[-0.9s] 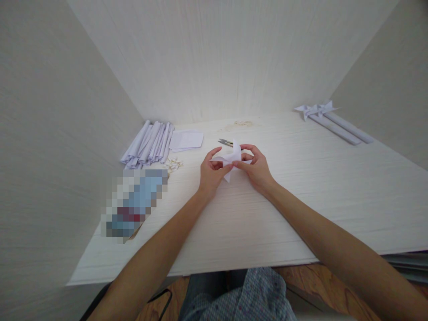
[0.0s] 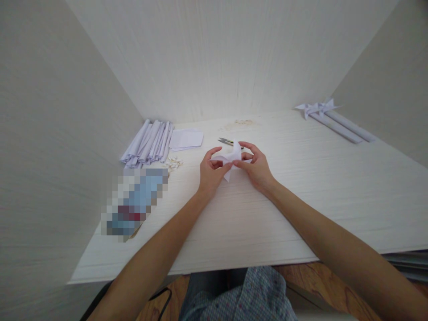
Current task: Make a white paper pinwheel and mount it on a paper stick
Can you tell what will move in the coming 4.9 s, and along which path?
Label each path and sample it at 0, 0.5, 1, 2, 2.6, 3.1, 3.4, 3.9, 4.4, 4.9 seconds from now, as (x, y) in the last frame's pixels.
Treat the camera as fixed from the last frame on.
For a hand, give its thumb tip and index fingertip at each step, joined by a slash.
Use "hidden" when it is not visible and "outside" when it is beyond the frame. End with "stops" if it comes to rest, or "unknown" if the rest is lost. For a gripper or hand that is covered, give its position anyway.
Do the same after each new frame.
white paper pinwheel head: (233, 158) (232, 158) (233, 156) (230, 157) (218, 185) (216, 195) (217, 196) (220, 190) (211, 149) (220, 154)
small thin wooden pin: hidden hidden hidden hidden hidden (178, 160) (179, 161) (184, 150) (237, 144) (235, 153)
left hand: (235, 163)/(223, 149) (234, 164)/(224, 151) (233, 163)/(221, 151) (227, 161)/(220, 151) (209, 188)/(220, 171) (208, 195)/(222, 177) (208, 195)/(224, 178) (212, 190)/(223, 173) (210, 152)/(207, 149) (219, 156)/(213, 150)
right hand: (233, 162)/(238, 145) (233, 162)/(238, 144) (233, 160)/(240, 143) (252, 145)/(252, 146) (188, 157)/(187, 157) (181, 161)/(180, 160) (182, 162)/(181, 160) (185, 151)/(189, 149) (237, 144)/(239, 141) (238, 153)/(236, 158)

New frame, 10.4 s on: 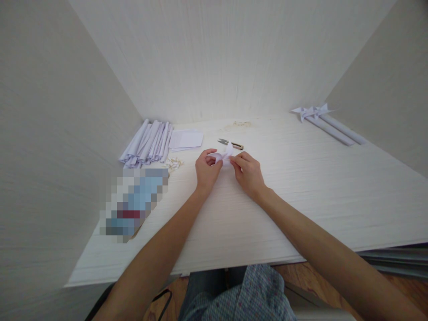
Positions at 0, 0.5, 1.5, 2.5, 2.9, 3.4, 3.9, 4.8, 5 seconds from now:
right hand: (232, 160)/(226, 162) (231, 159)/(233, 167) stops

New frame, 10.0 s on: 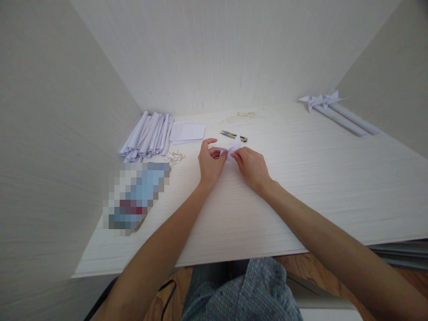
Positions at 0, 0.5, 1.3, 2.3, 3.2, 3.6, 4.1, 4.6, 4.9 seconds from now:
right hand: (233, 154)/(233, 160) (234, 153)/(234, 160) (235, 155)/(232, 158) (228, 164)/(230, 160) (229, 160)/(234, 159) (228, 158)/(228, 159) (227, 162)/(229, 162) (234, 156)/(231, 158) (235, 154)/(233, 158)

